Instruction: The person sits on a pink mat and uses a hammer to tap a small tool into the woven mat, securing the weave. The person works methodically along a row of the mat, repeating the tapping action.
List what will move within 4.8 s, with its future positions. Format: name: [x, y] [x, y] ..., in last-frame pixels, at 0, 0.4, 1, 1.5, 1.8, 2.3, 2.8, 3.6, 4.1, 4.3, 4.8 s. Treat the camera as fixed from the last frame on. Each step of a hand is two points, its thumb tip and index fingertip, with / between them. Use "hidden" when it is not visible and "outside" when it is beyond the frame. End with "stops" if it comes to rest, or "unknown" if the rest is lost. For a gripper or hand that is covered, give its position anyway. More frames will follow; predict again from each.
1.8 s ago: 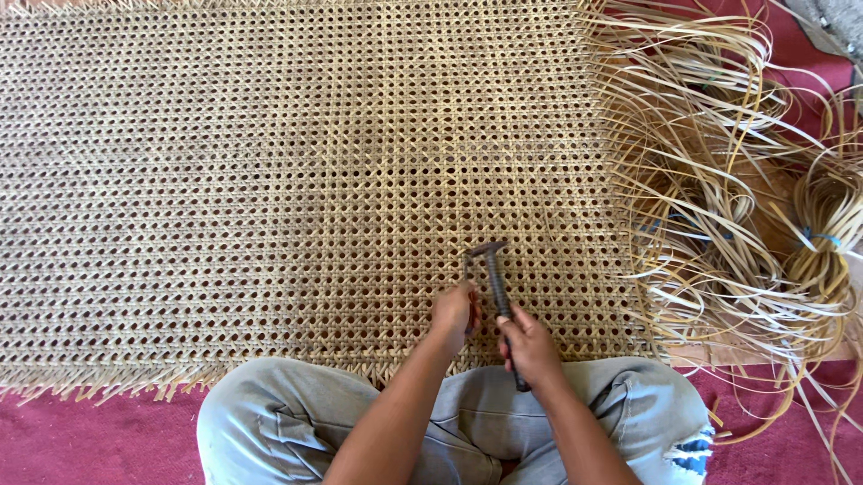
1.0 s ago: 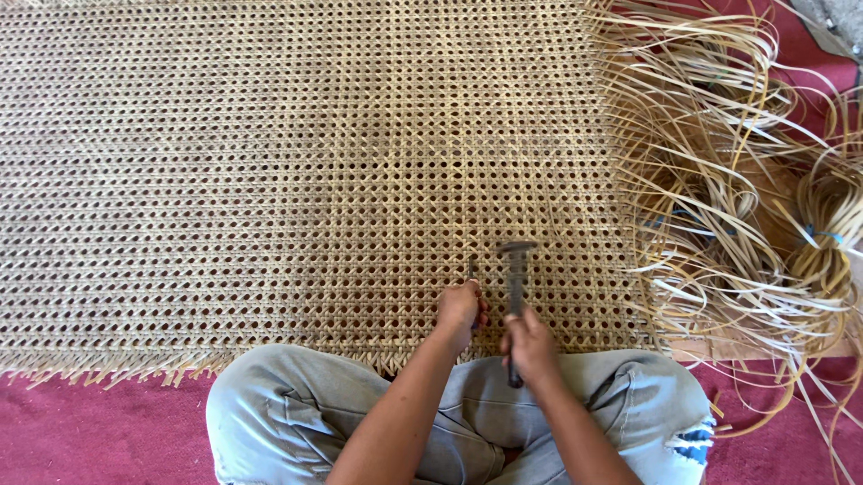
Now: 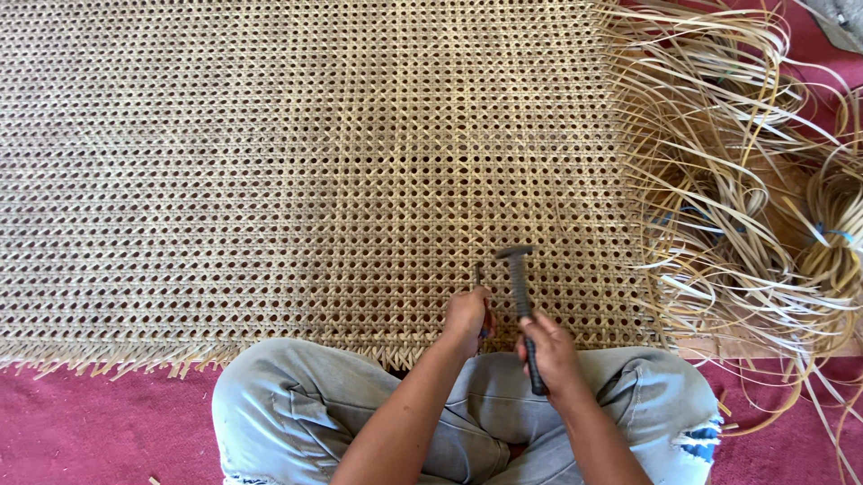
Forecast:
small hammer with dark ribbed handle: [523, 309] [533, 324] [531, 327] [543, 339] [547, 334] [547, 352] [542, 365] [552, 353] [559, 337] [563, 270] [540, 227]
small red-handled metal tool: [481, 296] [488, 316] [482, 309] [484, 325] [482, 325] [486, 339] [488, 358] [496, 338] [498, 344] [489, 284] [482, 209]
left hand: [485, 290]/[493, 300] [484, 309]/[493, 322] [478, 304]/[489, 311] [482, 323]/[487, 338] [479, 324]/[486, 336] [484, 339]/[492, 358] [486, 354]/[494, 367] [495, 333]/[502, 350] [492, 333]/[499, 349] [485, 283]/[497, 296] [481, 203]/[489, 214]
right hand: [516, 327]/[512, 311] [534, 338]/[525, 324] [524, 342]/[515, 331] [537, 353]/[529, 348] [544, 345]/[535, 334] [542, 365]/[528, 348] [541, 380]/[526, 365] [551, 366]/[534, 351] [553, 350]/[550, 353] [557, 298]/[552, 272] [544, 247]/[523, 252]

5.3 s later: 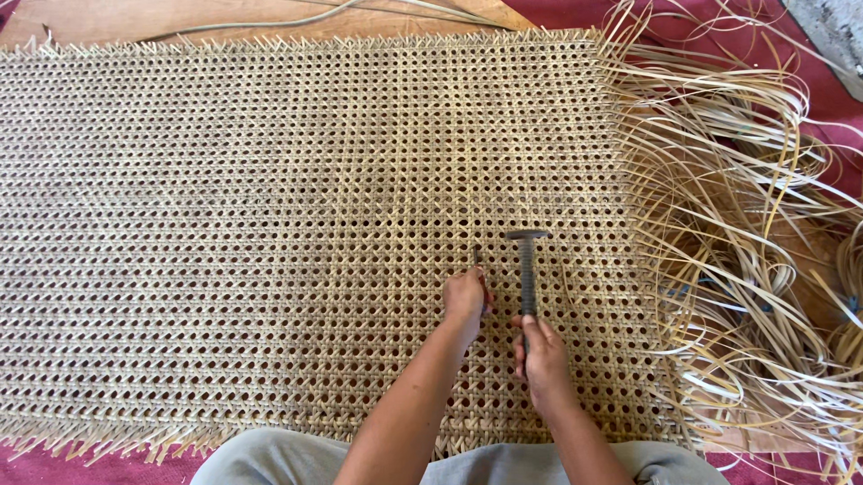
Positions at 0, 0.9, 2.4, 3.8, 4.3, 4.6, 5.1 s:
small hammer with dark ribbed handle: [529, 294] [503, 283] [527, 270] [534, 255] [506, 258] [514, 254] [520, 252]
small red-handled metal tool: [481, 278] [479, 267] [477, 256] [475, 239] [474, 242] [477, 240] [477, 231]
left hand: [476, 272]/[488, 280] [471, 256]/[486, 264] [476, 251]/[481, 261] [473, 233]/[485, 243] [471, 242]/[483, 254] [474, 237]/[486, 250] [474, 229]/[488, 242]
right hand: [521, 323]/[504, 328] [512, 312]/[496, 326] [523, 298]/[506, 298] [533, 288]/[536, 278] [516, 297]/[511, 288] [523, 295]/[519, 285] [525, 294]/[525, 280]

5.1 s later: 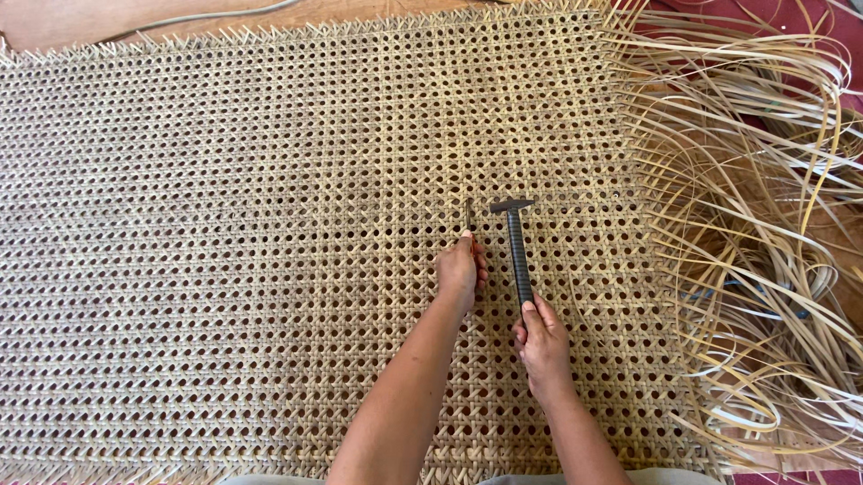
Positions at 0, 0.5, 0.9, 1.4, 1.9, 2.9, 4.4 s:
small hammer with dark ribbed handle: [519, 260] [501, 254] [516, 251] [530, 236] [496, 240] [514, 225] [512, 216]
small red-handled metal tool: [471, 238] [467, 233] [472, 242] [471, 221] [468, 222] [468, 209] [468, 198]
left hand: [467, 236]/[484, 250] [463, 230]/[475, 246] [465, 239]/[479, 255] [464, 216]/[478, 226] [463, 217]/[477, 228] [460, 204]/[474, 214] [460, 198]/[474, 208]
right hand: [527, 308]/[526, 290] [507, 293]/[499, 285] [520, 292]/[517, 286] [528, 282]/[519, 272] [505, 283]/[500, 274] [510, 268]/[503, 260] [516, 257]/[510, 253]

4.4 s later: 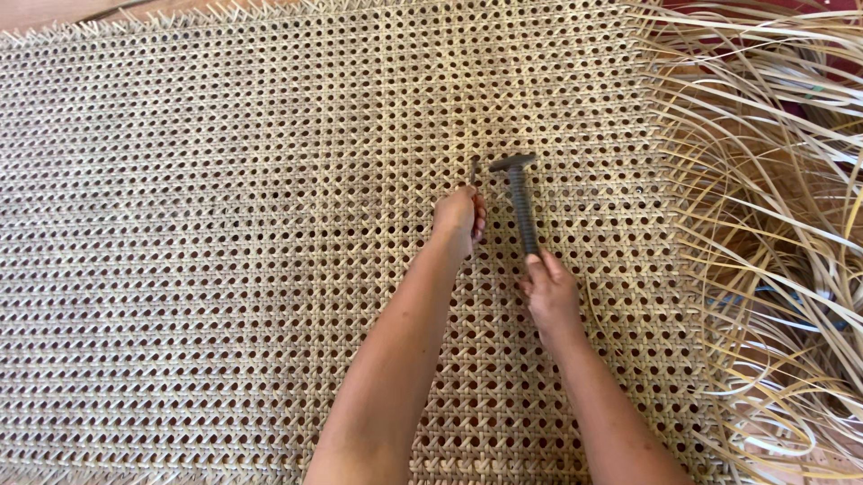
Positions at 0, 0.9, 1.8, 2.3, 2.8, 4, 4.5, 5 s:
small hammer with dark ribbed handle: [525, 216] [525, 236] [528, 242] [532, 242] [497, 251] [511, 273] [532, 271] [517, 274]
small red-handled metal tool: [476, 194] [474, 231] [476, 246] [475, 236] [474, 238] [475, 255] [477, 275] [482, 279]
left hand: [468, 193]/[483, 205] [466, 215]/[485, 229] [474, 235]/[488, 247] [476, 234]/[485, 248] [472, 234]/[482, 246] [477, 254]/[483, 268] [483, 275]/[486, 282] [483, 271]/[497, 290]
right hand: [528, 261]/[522, 255] [525, 285]/[521, 274] [530, 291]/[523, 283] [538, 296]/[532, 281] [512, 300]/[508, 289] [520, 321]/[512, 314] [535, 323]/[527, 315] [520, 329]/[511, 321]

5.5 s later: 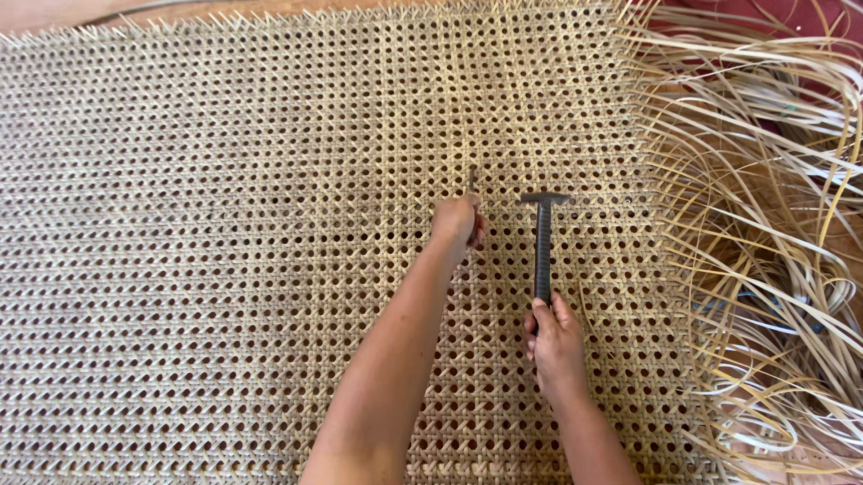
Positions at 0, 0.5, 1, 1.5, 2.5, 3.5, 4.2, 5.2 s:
small hammer with dark ribbed handle: [542, 255] [496, 227] [525, 224] [497, 205] [533, 191] [523, 185] [504, 183] [496, 175]
small red-handled metal tool: [475, 205] [478, 202] [473, 196] [475, 188] [476, 181] [474, 170] [474, 170] [473, 158]
left hand: [476, 203]/[480, 209] [473, 191]/[482, 200] [473, 193]/[483, 203] [472, 179]/[481, 189] [472, 173]/[484, 184] [471, 164]/[485, 174] [466, 161]/[483, 173] [468, 151]/[481, 163]
right hand: [535, 305]/[537, 286] [509, 262]/[504, 256] [525, 267]/[520, 261] [509, 244]/[497, 240] [523, 232]/[516, 227] [522, 228]/[519, 221] [512, 225]/[507, 216] [504, 213]/[498, 210]

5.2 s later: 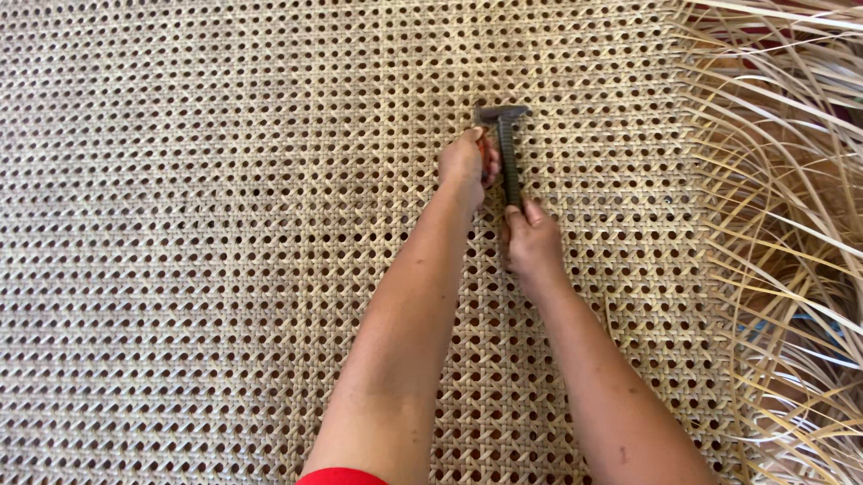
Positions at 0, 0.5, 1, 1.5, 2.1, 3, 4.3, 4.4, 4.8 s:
small hammer with dark ribbed handle: [510, 166] [561, 132] [540, 136] [513, 125] [546, 167] [532, 149] [496, 128] [515, 129] [541, 159]
small red-handled metal tool: [483, 143] [484, 128] [488, 127] [482, 113] [470, 159] [466, 125] [462, 114] [460, 122] [479, 145]
left hand: [477, 133]/[492, 148] [478, 118]/[496, 133] [479, 120]/[498, 134] [479, 100]/[492, 106] [465, 146]/[482, 165] [458, 116]/[477, 134] [460, 104]/[472, 112] [457, 118]/[471, 126] [473, 135]/[489, 152]
right hand: [517, 212]/[511, 206] [553, 188]/[548, 176] [540, 189]/[543, 173] [522, 169]/[517, 155] [544, 222]/[539, 206] [529, 204]/[529, 189] [501, 178]/[497, 163] [509, 186]/[510, 166] [542, 214]/[540, 199]

